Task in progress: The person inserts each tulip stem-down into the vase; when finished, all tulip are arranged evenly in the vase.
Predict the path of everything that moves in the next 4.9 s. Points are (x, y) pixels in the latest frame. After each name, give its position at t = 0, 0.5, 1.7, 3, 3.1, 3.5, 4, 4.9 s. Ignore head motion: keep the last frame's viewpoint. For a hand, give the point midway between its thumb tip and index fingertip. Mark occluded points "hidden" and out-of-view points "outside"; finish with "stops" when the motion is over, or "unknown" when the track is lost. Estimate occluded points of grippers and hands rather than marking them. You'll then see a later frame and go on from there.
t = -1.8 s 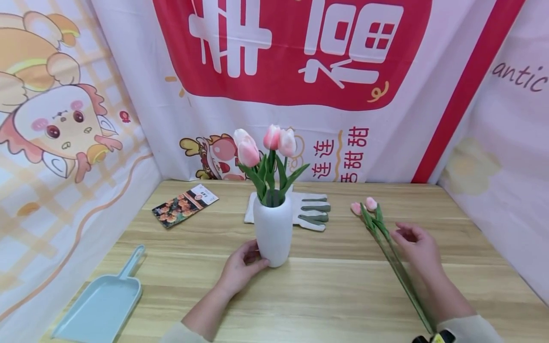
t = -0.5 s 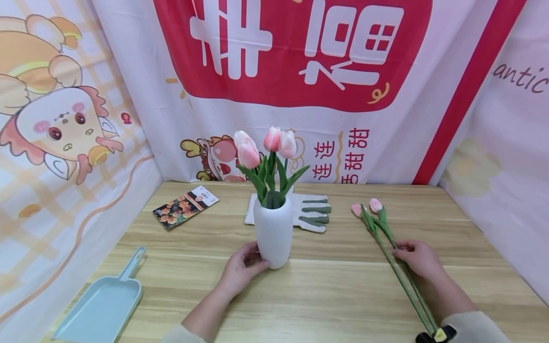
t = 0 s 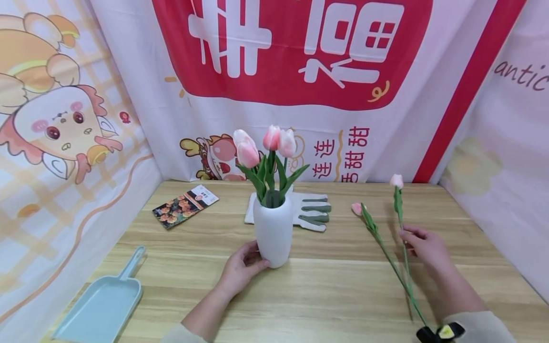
pale pink tulip: (402, 233) (400, 219) (400, 201) (369, 174) (359, 173) (313, 168) (290, 178) (285, 188)
right hand: (391, 229) (392, 219) (387, 200) (337, 180) (330, 181) (295, 185) (281, 194) (307, 196)

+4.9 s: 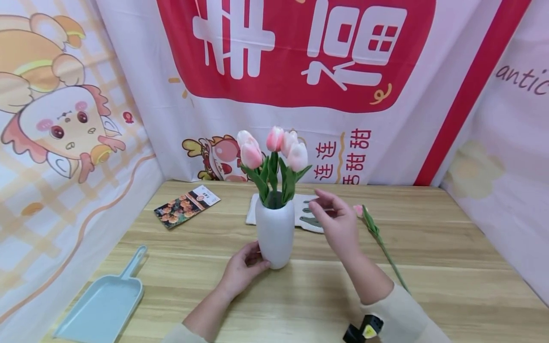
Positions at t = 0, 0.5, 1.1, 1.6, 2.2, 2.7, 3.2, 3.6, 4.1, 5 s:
pink tulip: (385, 252) (385, 252) (385, 252) (387, 252) (387, 243) (387, 231) (390, 222) (397, 210) (394, 195) (362, 200)
right hand: (309, 197) (357, 217) (377, 239) (379, 249) (378, 238) (381, 224) (385, 219) (390, 208) (385, 191) (327, 200)

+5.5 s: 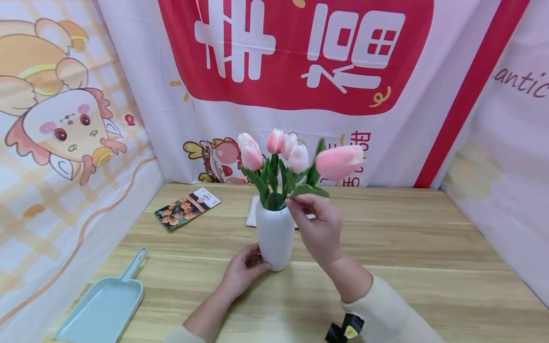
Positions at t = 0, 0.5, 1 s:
pink tulip: (298, 191) (285, 194) (277, 202)

